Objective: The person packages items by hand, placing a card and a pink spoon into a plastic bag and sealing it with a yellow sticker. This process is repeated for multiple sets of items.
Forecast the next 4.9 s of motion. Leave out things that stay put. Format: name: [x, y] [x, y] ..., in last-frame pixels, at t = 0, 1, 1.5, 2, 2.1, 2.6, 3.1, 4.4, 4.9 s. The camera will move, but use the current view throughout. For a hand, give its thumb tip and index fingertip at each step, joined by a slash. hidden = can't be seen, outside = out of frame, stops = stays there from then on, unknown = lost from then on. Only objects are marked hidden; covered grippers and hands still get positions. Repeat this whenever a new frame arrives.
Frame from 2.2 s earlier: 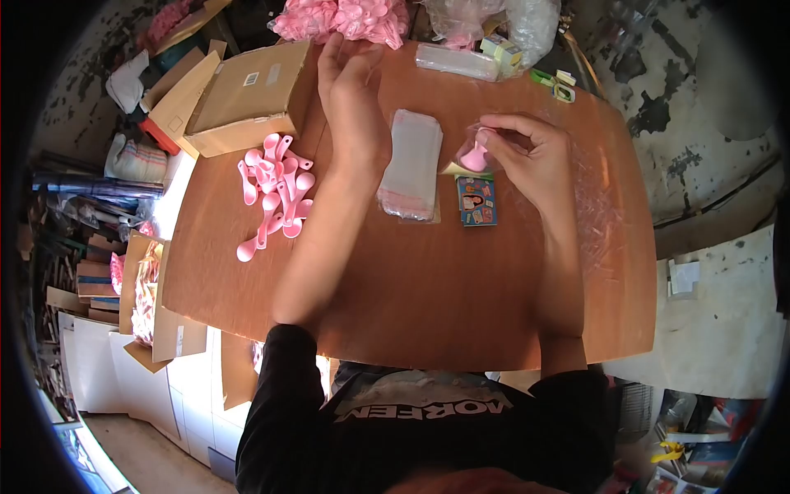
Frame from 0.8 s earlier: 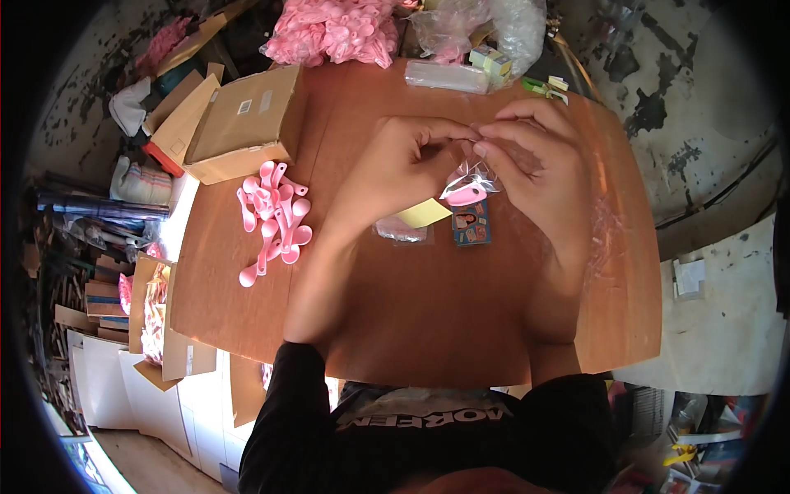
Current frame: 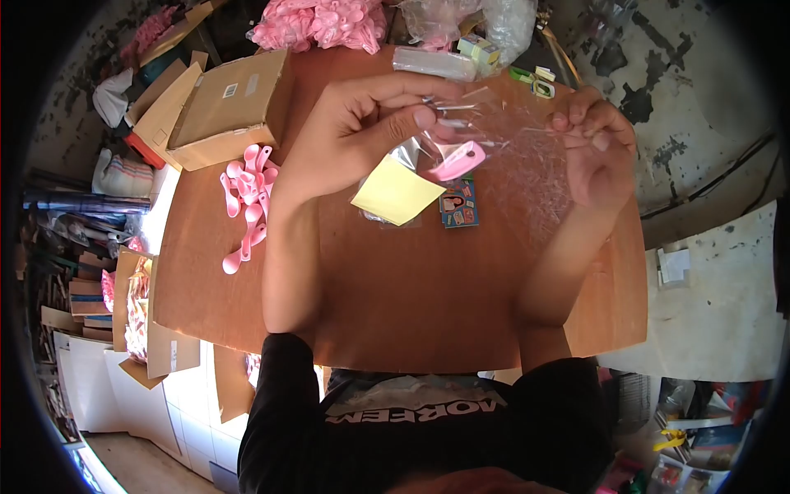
clear plastic bag: [426, 154] [448, 117] [463, 135] [450, 116] [452, 116] [443, 120] [438, 129] [438, 135] [446, 137]
pink plastic spoon: [457, 162] [475, 117] [479, 126] [469, 105] [470, 108] [465, 107] [464, 114] [462, 121] [473, 120]
yellow-backed picture card: [396, 191] [433, 155] [456, 164] [440, 151] [444, 145] [437, 150] [434, 161] [429, 163] [439, 172]
left hand: [433, 118]/[455, 92] [420, 79]/[422, 40] [477, 134]/[443, 49] [466, 117]/[446, 54] [451, 99]/[446, 61] [429, 83]/[435, 74] [421, 92]/[430, 75] [421, 108]/[430, 97] [447, 134]/[450, 98]
right hand: [588, 133]/[581, 128] [487, 93]/[490, 83] [492, 101]/[491, 94] [486, 98]/[478, 90] [490, 95]/[482, 88] [484, 93]/[480, 81] [488, 101]/[485, 84] [478, 131]/[474, 108] [492, 134]/[495, 105]

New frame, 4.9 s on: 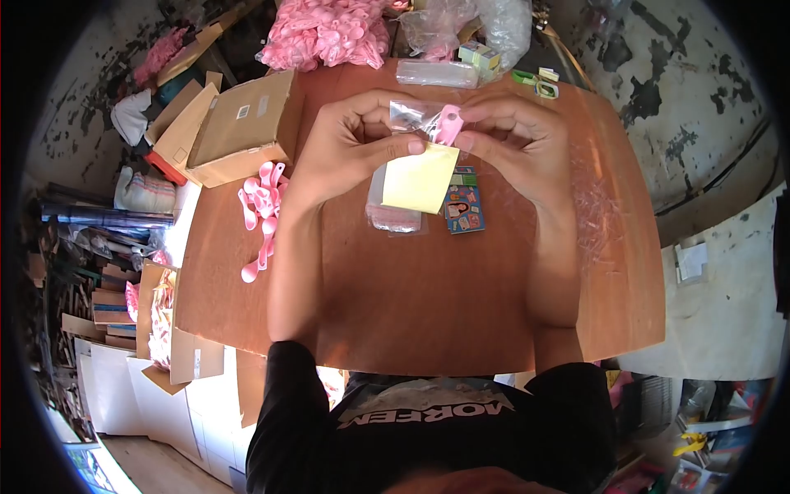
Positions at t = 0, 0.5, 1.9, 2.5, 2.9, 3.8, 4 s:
clear plastic bag: [422, 146] [212, 368] hidden hidden hidden hidden hidden
pink plastic spoon: [447, 127] [202, 354] hidden hidden hidden hidden hidden
yellow-backed picture card: [418, 179] [224, 376] hidden hidden hidden hidden hidden
clear plastic bag: hidden [370, 191] [379, 197] [381, 193] [372, 195] [390, 168] [422, 166]
yellow-backed picture card: [463, 205] [463, 205] [463, 205] [453, 197] [433, 177] [469, 128] [462, 117]
left hand: [423, 143]/[426, 108] [206, 369]/[192, 363] [382, 201]/[390, 182] [374, 192]/[376, 179] [378, 195]/[376, 171] [399, 177]/[396, 148] [427, 164]/[424, 130]
right hand: [465, 138]/[465, 111] [468, 134]/[457, 110] [402, 196]/[399, 189] [462, 226]/[459, 215] [463, 173]/[469, 165] [499, 128]/[501, 118] [499, 113]/[502, 100]

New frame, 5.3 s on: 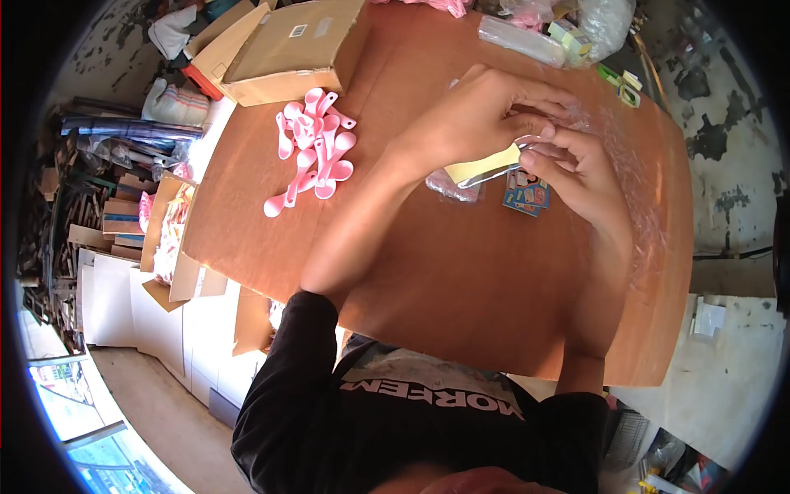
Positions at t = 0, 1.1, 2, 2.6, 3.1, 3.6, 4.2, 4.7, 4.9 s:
clear plastic bag: [496, 161] [453, 85] [414, 52] [446, 54] [492, 77] [501, 71] [530, 104] [538, 143] [543, 144]
yellow-backed picture card: [483, 164] hidden [329, 37] [395, 43] [439, 59] [451, 76] [477, 84] [513, 172] [507, 170]
pink plastic spoon: hidden hidden hidden [549, 124] [513, 88] [509, 84] [543, 97] [546, 156] [549, 154]
left hand: [546, 127]/[564, 99] [441, 26]/[451, 30] outside/[330, 0] [369, 5]/[401, 22] [418, 17]/[438, 33] [451, 26]/[471, 44] [449, 27]/[476, 42] [520, 71]/[522, 34] [566, 111]/[570, 104]
right hand: [528, 152]/[519, 141] [466, 143]/[452, 113] [349, 169]/[342, 146] [579, 148]/[683, 148] [546, 115]/[556, 120] [541, 106]/[558, 97] [586, 120]/[593, 109] [572, 100]/[580, 74] [595, 106]/[604, 85]

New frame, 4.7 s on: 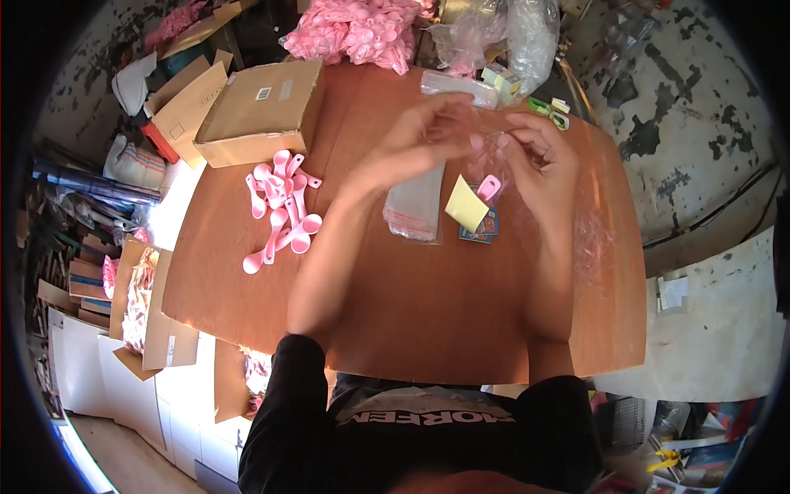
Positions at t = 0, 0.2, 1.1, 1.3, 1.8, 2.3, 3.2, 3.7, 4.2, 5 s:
clear plastic bag: [481, 179] [485, 179] [496, 199] [504, 199] [466, 152] [470, 153] [490, 148] [489, 153] [487, 170] [485, 181]
yellow-backed picture card: [465, 204] [460, 203] [476, 216] [478, 216] [450, 173] [452, 177] [478, 187] [484, 174] [482, 193] [480, 200]
pink plastic spoon: [489, 188] [491, 185] [492, 206] [498, 207] [473, 156] [476, 157] [500, 148] [504, 144] [506, 148] [505, 156]
left hand: [463, 126]/[462, 95] [499, 151]/[502, 144] [496, 187]/[507, 176] [501, 187]/[512, 177] [455, 116]/[461, 101] [473, 122]/[477, 116] [504, 162]/[499, 117] [489, 127]/[492, 122] [481, 130]/[485, 117] [465, 141]/[478, 135]
right hand: [503, 141]/[508, 120] [520, 142]/[525, 125] [524, 174]/[530, 172] [536, 174]/[538, 169] [627, 160]/[625, 158] [527, 148]/[520, 135] [527, 133]/[528, 119] [517, 138]/[515, 131] [527, 144]/[524, 134] [530, 158]/[521, 153]

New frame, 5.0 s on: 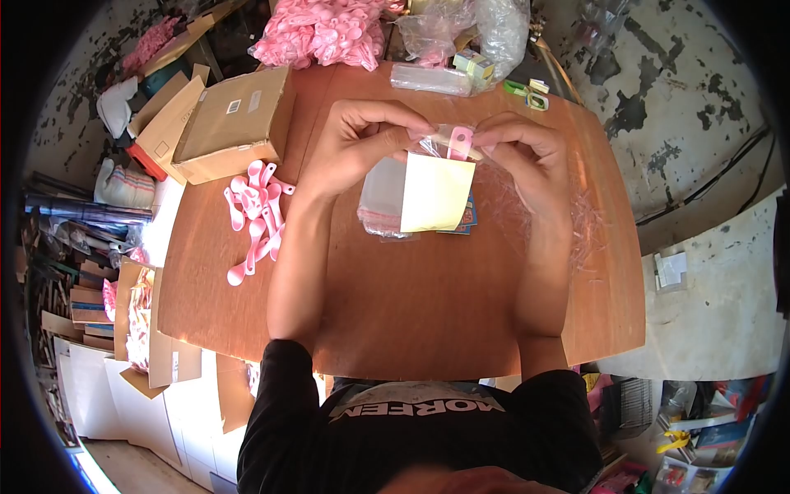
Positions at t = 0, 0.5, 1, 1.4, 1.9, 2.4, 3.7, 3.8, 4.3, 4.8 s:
clear plastic bag: [439, 173] [438, 170] [434, 160] [244, 288] hidden hidden hidden hidden hidden hidden
yellow-backed picture card: [436, 194] [433, 186] [429, 182] [269, 298] hidden hidden hidden hidden hidden hidden
pink plastic spoon: [459, 144] [454, 146] [456, 135] [232, 282] hidden hidden hidden hidden hidden hidden
clear plastic bag: hidden hidden hidden [393, 188] [393, 188] [387, 187] [372, 128] [371, 127] [418, 150] [408, 165]
yellow-backed picture card: [465, 217] [465, 217] [465, 217] [465, 217] [465, 217] [465, 217] [436, 204] [432, 203] [434, 104] [412, 148]
left hand: [414, 134]/[427, 126] [425, 137]/[425, 132] [416, 150]/[419, 105] [238, 303]/[215, 270] [213, 367]/[193, 381] [340, 195]/[338, 173] [371, 107]/[375, 91] [369, 106]/[371, 89] [405, 152]/[416, 117] [425, 158]/[434, 124]
right hand: [489, 143]/[477, 139] [476, 150]/[471, 139] [468, 163]/[472, 127] [478, 157]/[478, 120] [423, 170]/[417, 160] [391, 204]/[391, 201] [450, 231]/[448, 214] [458, 217]/[457, 207] [492, 97]/[500, 87] [447, 125]/[448, 118]

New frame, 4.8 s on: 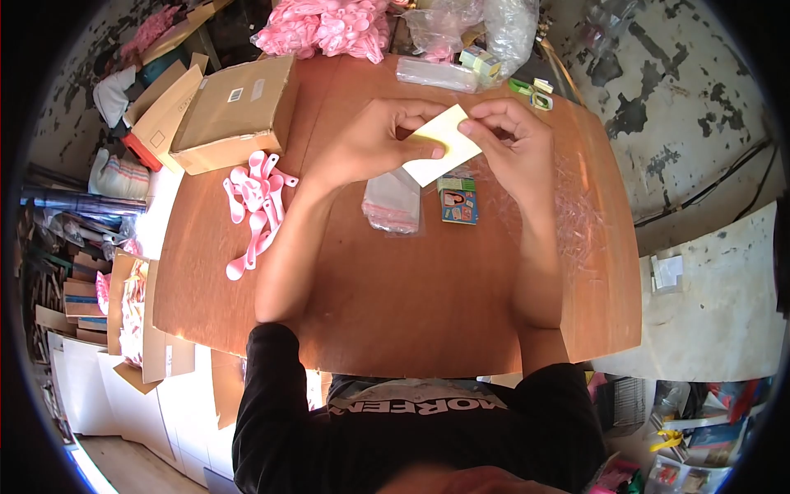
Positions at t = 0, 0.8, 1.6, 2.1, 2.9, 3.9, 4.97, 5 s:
clear plastic bag: [426, 161] [422, 163] [358, 126] [356, 109] [395, 157] [446, 140] [458, 128] [459, 126]
yellow-backed picture card: [441, 144] [411, 175] [323, 128] [319, 113] [376, 165] [417, 172] [460, 138] [465, 136]
pink plastic spoon: hidden hidden hidden [267, 186] [508, 127] [509, 138] [475, 122] [472, 126]
left hand: [443, 154]/[452, 120] [454, 148]/[461, 112] [378, 106]/[380, 68] [371, 111]/[376, 73] [414, 142]/[423, 114] [443, 147]/[442, 146] [456, 141]/[461, 115] [455, 135]/[459, 105]
right hand: [467, 122]/[467, 115] [451, 171]/[431, 156] [294, 171]/[281, 157] [273, 186]/[267, 177] [554, 102]/[554, 85] [545, 107]/[548, 93] [484, 113]/[491, 99] [482, 113]/[488, 99]

